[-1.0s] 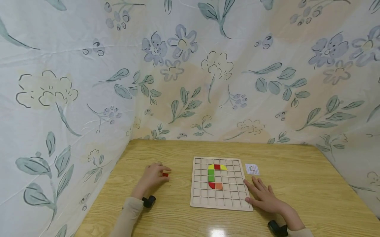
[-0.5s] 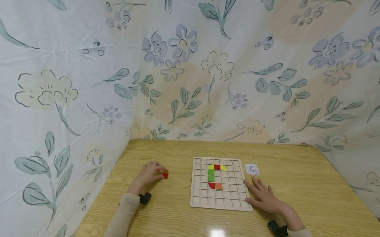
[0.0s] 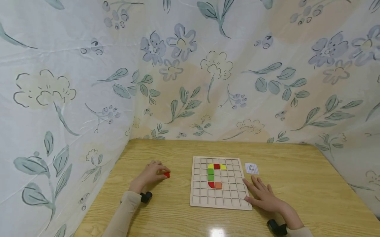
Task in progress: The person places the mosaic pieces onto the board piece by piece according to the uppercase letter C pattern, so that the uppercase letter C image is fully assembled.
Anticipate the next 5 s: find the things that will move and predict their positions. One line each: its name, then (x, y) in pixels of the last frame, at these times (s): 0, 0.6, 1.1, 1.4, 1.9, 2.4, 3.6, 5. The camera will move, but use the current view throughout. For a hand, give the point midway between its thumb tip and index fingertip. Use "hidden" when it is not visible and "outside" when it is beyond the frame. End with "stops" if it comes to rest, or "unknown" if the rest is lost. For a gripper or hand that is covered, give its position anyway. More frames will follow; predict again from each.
red quarter-circle mosaic piece: (167, 174) (173, 174) (182, 174) (187, 174) (196, 177) (204, 180) (221, 185) (225, 187)
left hand: (170, 176) (175, 176) (184, 175) (189, 176) (198, 179) (207, 182) (224, 187) (225, 188)

